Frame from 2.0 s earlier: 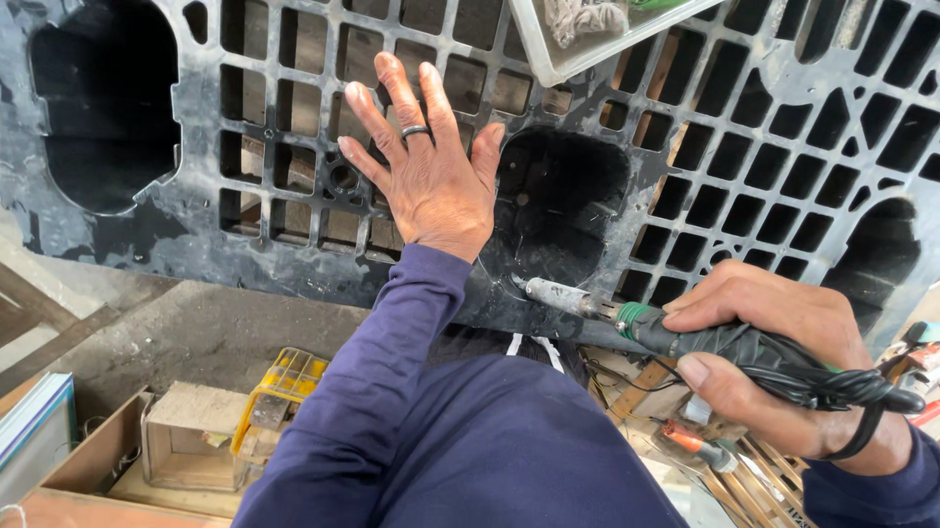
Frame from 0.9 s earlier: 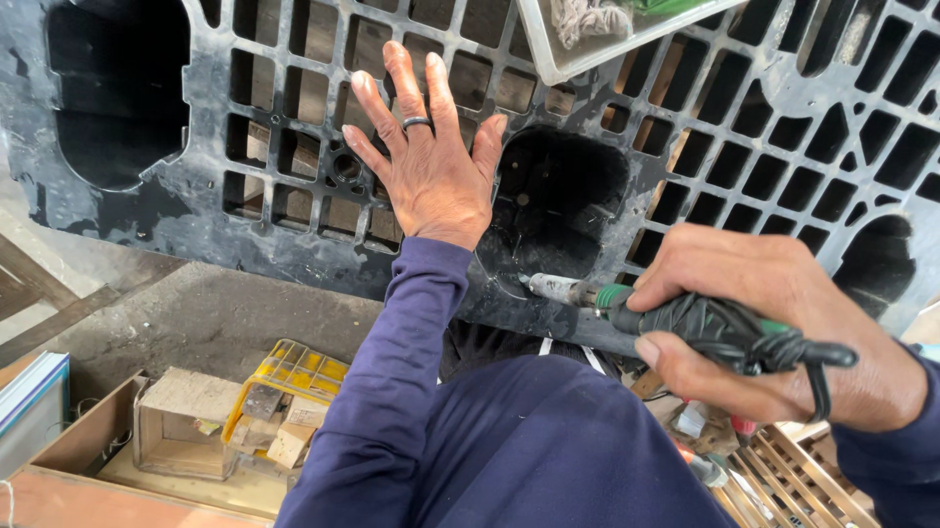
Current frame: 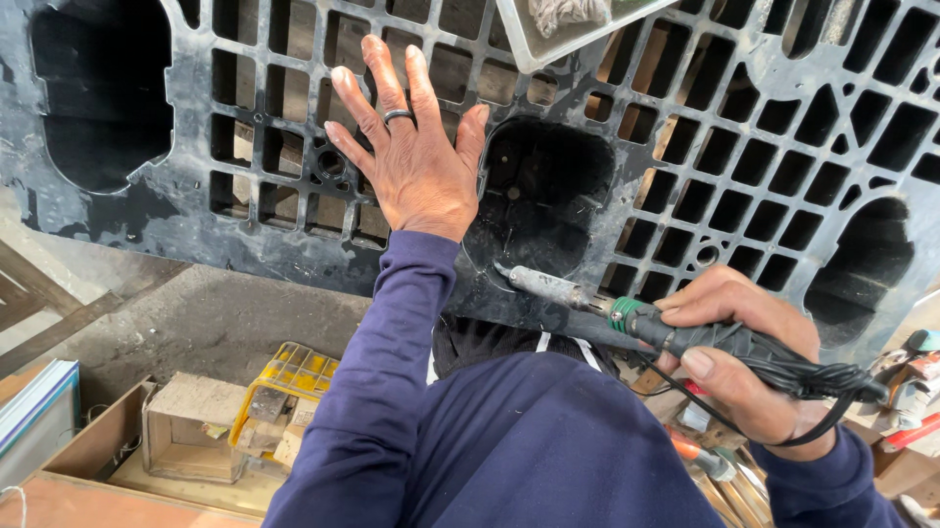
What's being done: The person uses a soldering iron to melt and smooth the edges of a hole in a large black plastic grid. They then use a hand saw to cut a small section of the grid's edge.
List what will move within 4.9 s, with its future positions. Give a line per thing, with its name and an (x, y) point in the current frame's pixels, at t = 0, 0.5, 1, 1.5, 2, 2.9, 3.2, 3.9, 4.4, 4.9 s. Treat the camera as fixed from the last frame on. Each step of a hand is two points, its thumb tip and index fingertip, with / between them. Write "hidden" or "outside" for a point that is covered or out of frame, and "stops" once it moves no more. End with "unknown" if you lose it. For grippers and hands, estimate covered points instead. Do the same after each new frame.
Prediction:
soldering iron with green collar: (656, 326) (659, 336) (660, 328) (648, 315) (627, 295) (598, 294) (624, 286) (662, 313) (668, 347) (665, 371)
right hand: (694, 355)/(673, 327) (704, 353)/(675, 331) (697, 348)/(673, 325) (672, 351)/(660, 314) (637, 327)/(637, 298) (602, 335)/(602, 305) (658, 323)/(645, 293) (710, 324)/(684, 307) (725, 362)/(692, 346) (725, 399)/(691, 374)

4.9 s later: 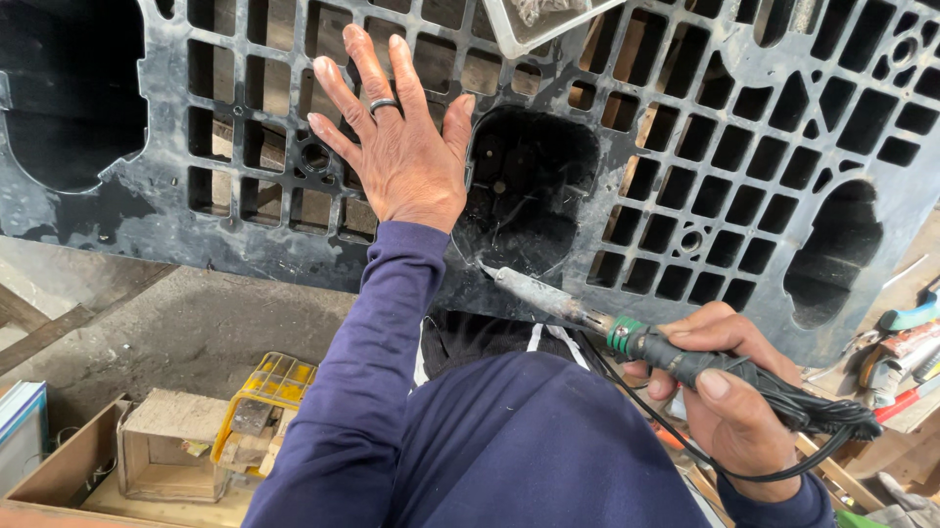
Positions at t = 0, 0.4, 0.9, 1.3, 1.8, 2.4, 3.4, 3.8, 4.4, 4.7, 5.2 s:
soldering iron with green collar: (656, 351) (659, 355) (650, 373) (647, 375) (645, 345) (629, 377) (638, 383) (647, 339) (632, 352) (635, 351) (640, 312)
right hand: (715, 373)/(682, 352) (725, 384)/(690, 357) (710, 409)/(680, 369) (702, 417)/(673, 376) (692, 372)/(666, 344) (675, 433)/(660, 382) (666, 426)/(655, 385) (682, 369)/(670, 335) (671, 389)/(657, 355) (676, 380)/(659, 349) (672, 336)/(655, 309)

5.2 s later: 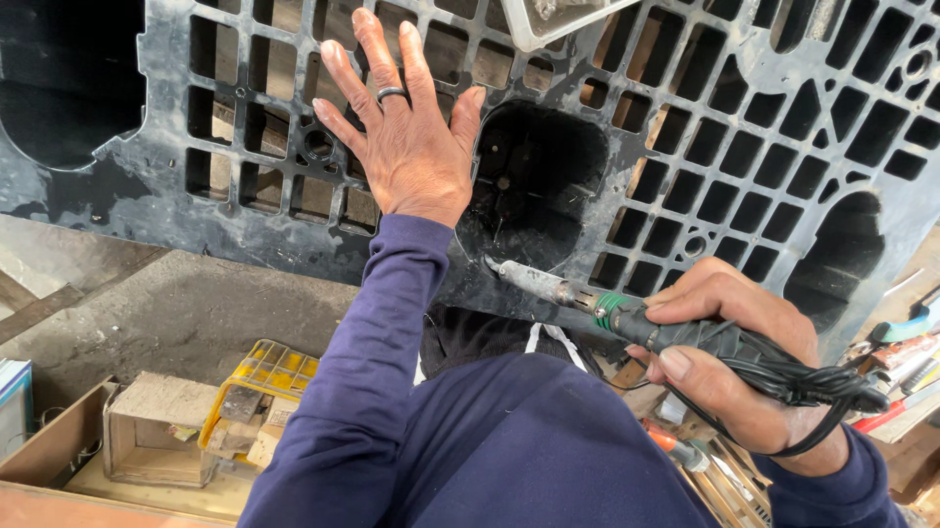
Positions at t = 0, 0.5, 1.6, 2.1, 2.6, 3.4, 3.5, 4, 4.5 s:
soldering iron with green collar: (640, 324) (646, 314) (653, 307) (635, 326) (630, 300) (624, 268) (629, 271) (666, 276) (652, 284)
right hand: (672, 351)/(656, 322) (691, 328)/(668, 306) (698, 318)/(681, 304) (677, 346)/(656, 323) (655, 324)/(646, 297) (626, 306)/(625, 273) (644, 307)/(640, 277) (715, 276)/(689, 264) (701, 286)/(674, 276)

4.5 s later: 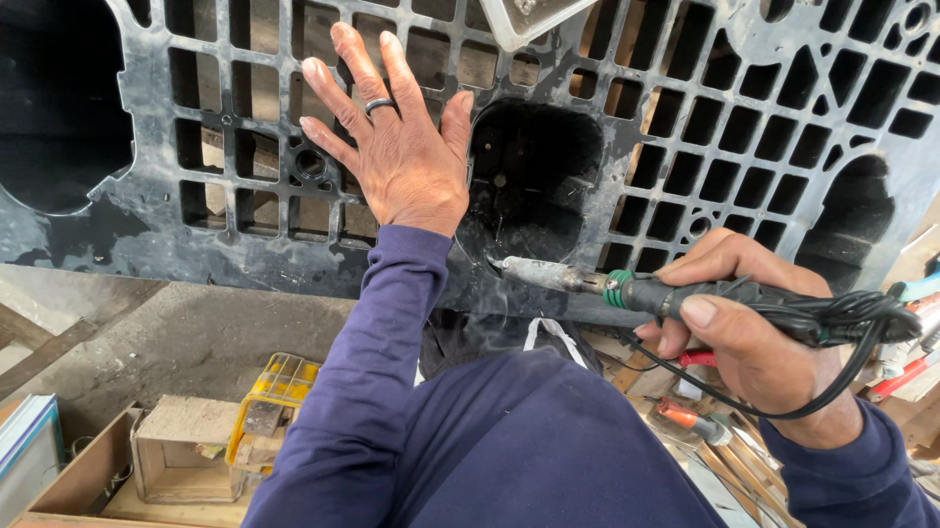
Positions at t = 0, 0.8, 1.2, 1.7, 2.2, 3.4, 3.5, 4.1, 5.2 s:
soldering iron with green collar: (652, 296) (661, 369) (638, 417) (622, 442) (629, 431) (653, 395) (647, 398) (665, 361) (640, 253)
right hand: (701, 298)/(674, 287) (715, 405)/(691, 365) (670, 476)/(662, 416) (624, 504)/(634, 457) (640, 496)/(644, 448) (673, 453)/(673, 406) (666, 455)/(666, 413) (702, 401)/(690, 358) (661, 291)/(650, 256)

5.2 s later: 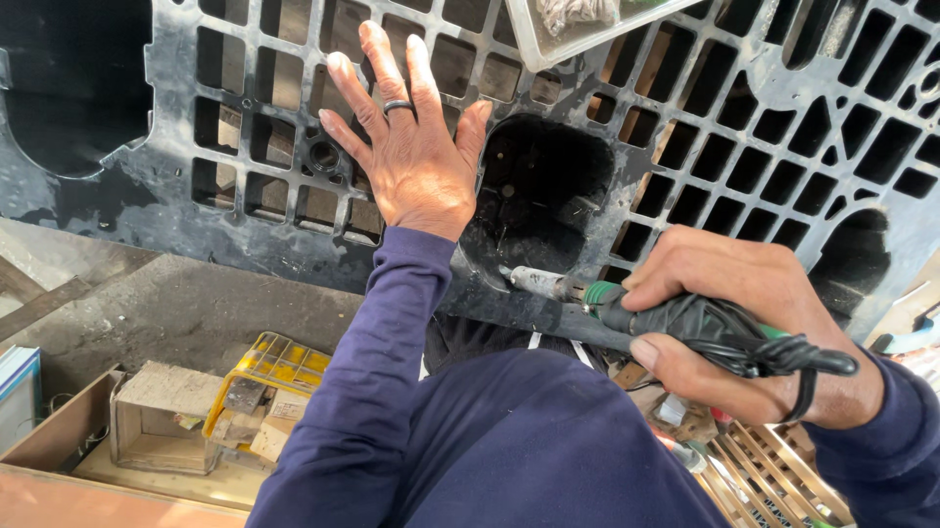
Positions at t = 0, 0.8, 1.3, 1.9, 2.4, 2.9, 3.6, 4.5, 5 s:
soldering iron with green collar: (632, 308) (658, 304) (652, 300) (646, 317) (654, 318) (660, 339) (646, 292) (654, 288) (678, 308)
left hand: (484, 103)/(409, 40) (486, 98)/(411, 34) (486, 95)/(411, 32) (486, 98)/(410, 37) (486, 96)/(409, 36) (488, 97)/(412, 36) (486, 105)/(415, 42) (505, 329)/(446, 227) (506, 328)/(449, 223)
right hand: (648, 350)/(642, 311) (702, 313)/(676, 300) (695, 309)/(675, 291) (684, 330)/(670, 312) (708, 325)/(685, 312) (716, 359)/(689, 341) (673, 316)/(663, 290) (673, 312)/(664, 283) (733, 315)/(704, 296)

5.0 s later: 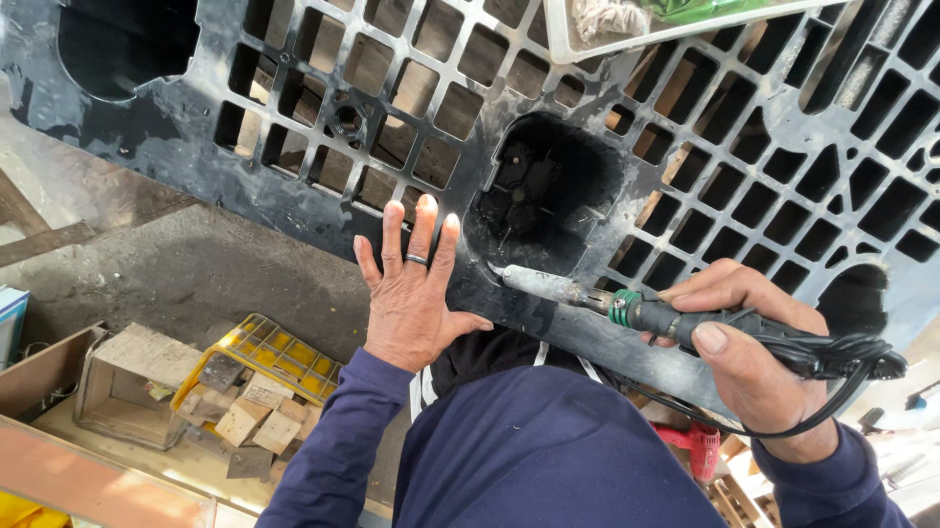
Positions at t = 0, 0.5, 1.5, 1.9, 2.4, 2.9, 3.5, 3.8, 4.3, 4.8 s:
soldering iron with green collar: (656, 318) (676, 322) (652, 339) (646, 298) (640, 287) (635, 325) (622, 303) (633, 312) (617, 295) (618, 287)
right hand: (707, 328)/(682, 312) (727, 347)/(704, 324) (687, 374)/(671, 340) (678, 323)/(669, 293) (671, 302)/(662, 278) (671, 349)/(659, 323) (645, 319)/(641, 297) (668, 325)/(656, 309) (620, 327)/(625, 293) (626, 319)/(628, 287)

